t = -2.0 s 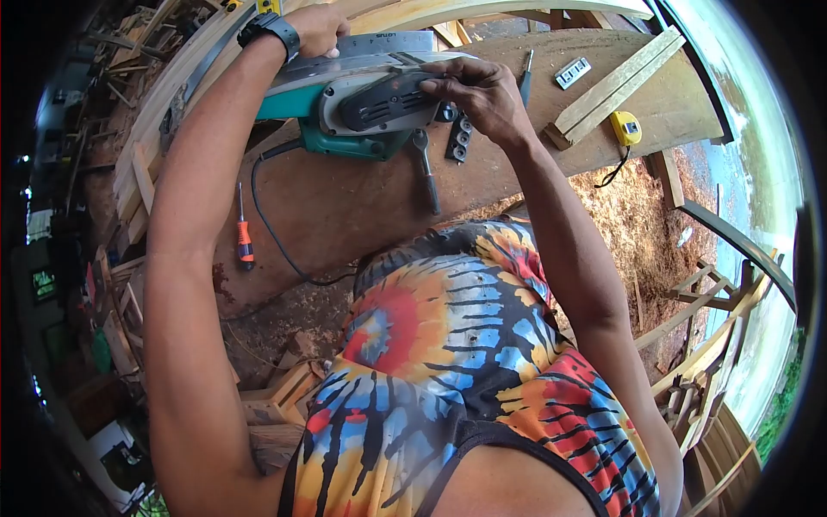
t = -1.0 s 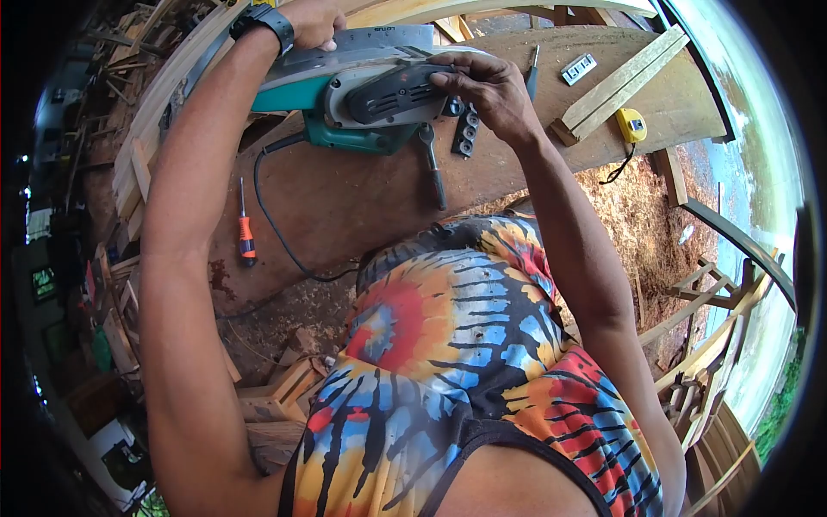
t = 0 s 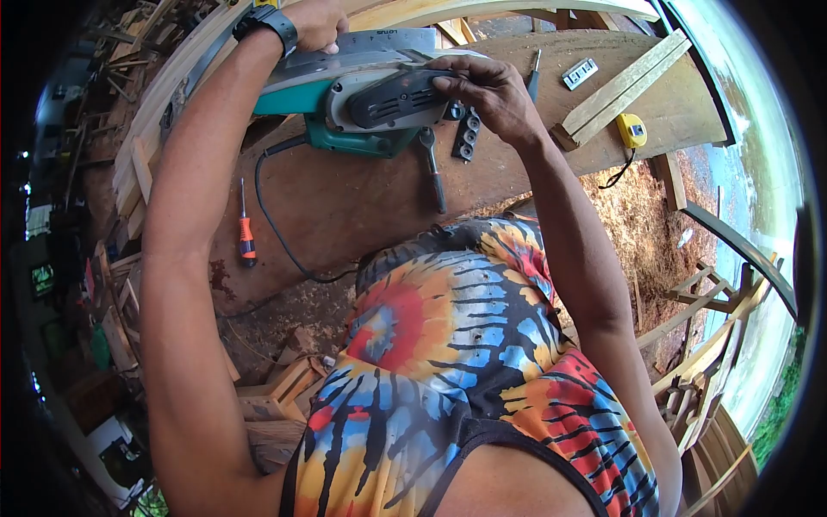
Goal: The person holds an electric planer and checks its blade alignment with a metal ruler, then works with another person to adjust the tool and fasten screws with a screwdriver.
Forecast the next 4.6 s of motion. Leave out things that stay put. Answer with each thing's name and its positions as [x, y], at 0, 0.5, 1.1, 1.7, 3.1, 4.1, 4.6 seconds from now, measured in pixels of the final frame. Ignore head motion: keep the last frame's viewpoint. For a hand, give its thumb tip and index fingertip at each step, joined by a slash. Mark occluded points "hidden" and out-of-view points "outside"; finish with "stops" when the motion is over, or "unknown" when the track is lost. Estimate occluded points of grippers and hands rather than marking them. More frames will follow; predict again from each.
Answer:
right hand: [438, 82]/[429, 67] [438, 84]/[432, 68] [438, 84]/[434, 69] [439, 83]/[431, 67] [439, 84]/[430, 68] [440, 83]/[435, 68] [480, 70]/[481, 55]

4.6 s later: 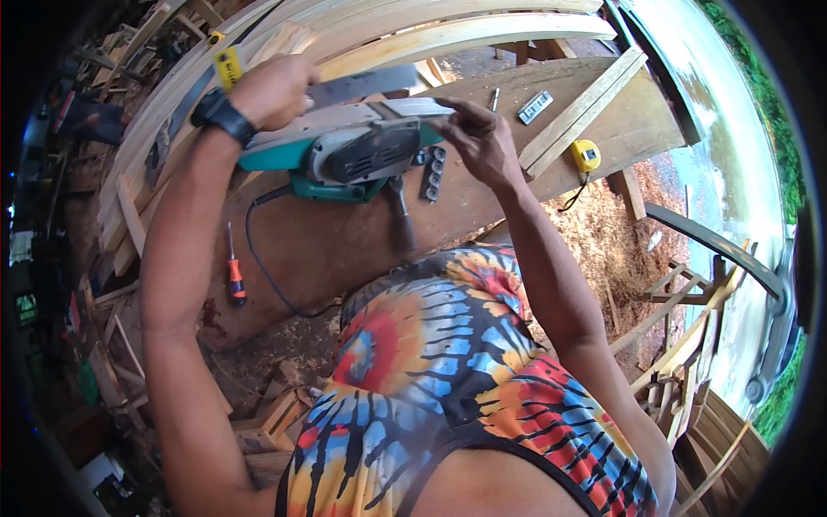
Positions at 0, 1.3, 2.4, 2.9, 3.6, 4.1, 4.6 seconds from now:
steel try square with yellow handle: [326, 92] [283, 98] [291, 98] [319, 92] stops
black-handled screwdriver: [494, 102] [380, 69] [375, 66] [446, 103] [447, 125] [446, 124] [440, 121]
left hand: [301, 99]/[308, 84] [267, 110]/[271, 97] [274, 105]/[279, 93] [303, 95]/[308, 86] stops
right hand: [439, 122]/[441, 107] [375, 56]/[386, 48] [367, 61]/[375, 54] [416, 121]/[409, 114] [409, 139]/[402, 126] stops

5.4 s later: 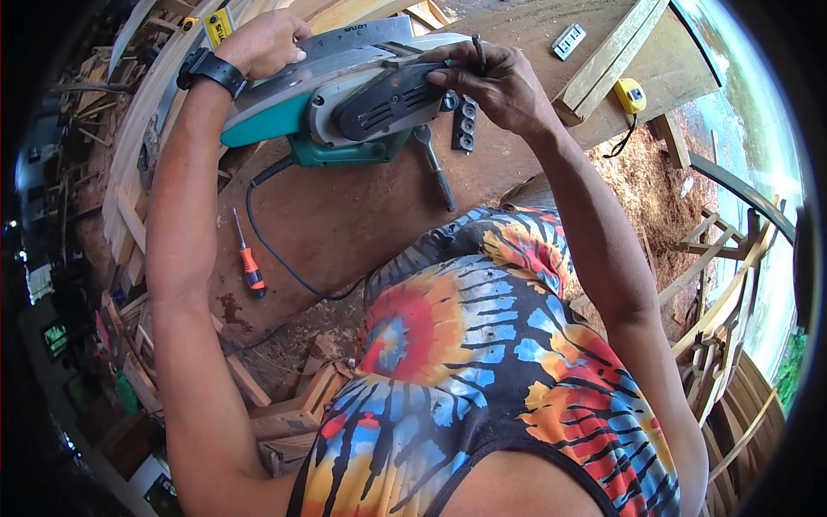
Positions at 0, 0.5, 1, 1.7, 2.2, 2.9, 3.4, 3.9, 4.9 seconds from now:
steel try square with yellow handle: [319, 45] [309, 34] [317, 55] [318, 57] [318, 58] [307, 57] [217, 34] outside [575, 9]
black-handled screwdriver: [478, 53] [480, 55] [482, 53] [478, 54] [474, 58] [488, 68] [533, 66] [509, 45] [488, 33]
teal and grey electric planer: [349, 102] [346, 104] [346, 105] [346, 105] [346, 102] [341, 98] [336, 73] stops
left hand: [299, 52]/[302, 44] [283, 40]/[288, 26] [287, 59]/[291, 48] [288, 61]/[293, 47] [291, 59]/[295, 52] [285, 62]/[288, 47] [194, 70]/[198, 57] unknown
right hand: [435, 77]/[426, 61] [435, 77]/[427, 62] [435, 79]/[427, 62] [437, 76]/[423, 63] [437, 77]/[421, 62] [440, 76]/[431, 60] [526, 52]/[524, 36] [482, 14]/outside outside

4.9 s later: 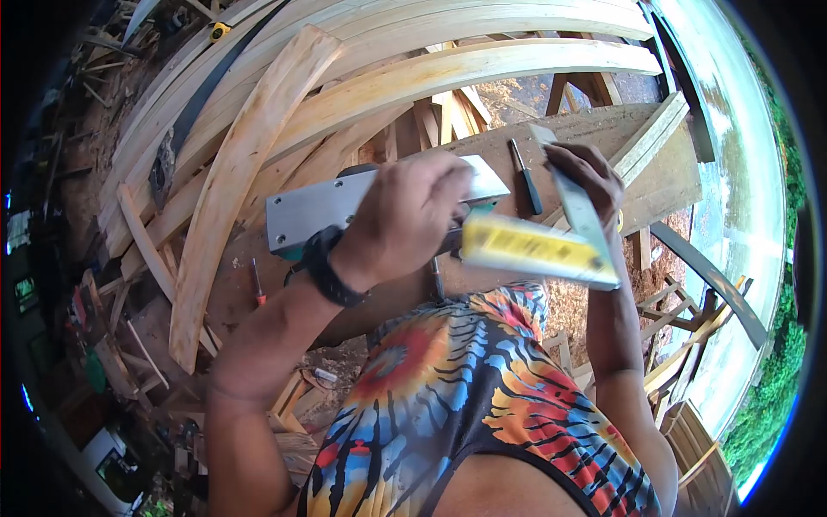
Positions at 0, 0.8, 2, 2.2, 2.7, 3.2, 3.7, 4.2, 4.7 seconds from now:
steel try square with yellow handle: [581, 226] [472, 56] [271, 173] [266, 177] [265, 186] [269, 173] [310, 178] [330, 156] [334, 144]
teal and grey electric planer: [362, 209] [357, 237] [353, 282] [355, 287] [356, 293] [361, 293] [370, 235] [370, 235] [401, 225]
left hand: [480, 194]/[472, 187] [427, 272]/[429, 226] [428, 278]/[428, 261] [430, 279]/[429, 260] [427, 276]/[429, 261] [427, 276]/[430, 260] [225, 184]/[248, 188] [309, 148]/[306, 128] [301, 145]/[297, 125]
right hand: [546, 184]/[547, 151] [443, 111]/[432, 105] [336, 183]/[328, 176] [328, 183]/[317, 177] [336, 186]/[303, 173] [336, 180]/[318, 176] [368, 154]/[347, 142] [393, 173]/[362, 132] [477, 230]/[466, 195]

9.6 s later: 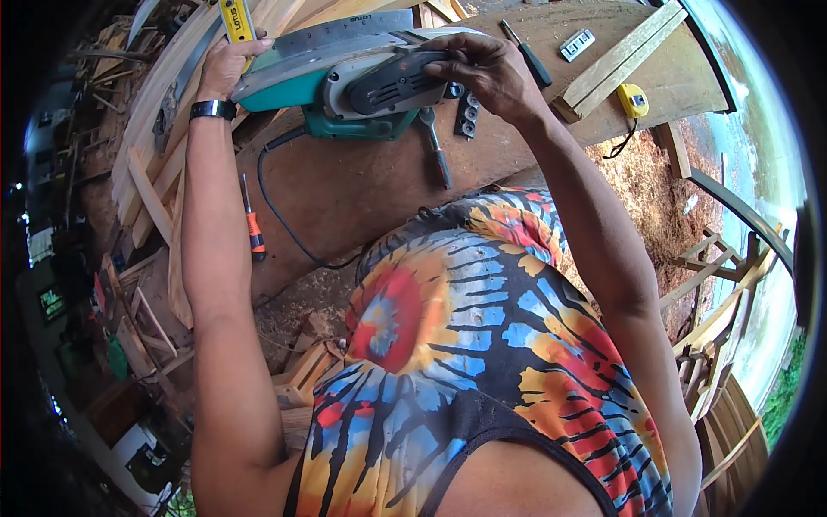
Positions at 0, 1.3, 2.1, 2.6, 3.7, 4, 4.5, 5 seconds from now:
left hand: [265, 41]/[262, 33] [249, 47]/[243, 37] [254, 49]/[248, 36] [256, 49]/[249, 35] [256, 44]/[251, 29] [258, 43]/[252, 28] stops
right hand: [431, 69]/[426, 47] [433, 67]/[434, 47] [436, 67]/[434, 49] [436, 66]/[430, 47] [433, 61]/[437, 45] [439, 60]/[440, 46] [438, 58]/[437, 40] [437, 54]/[445, 36]

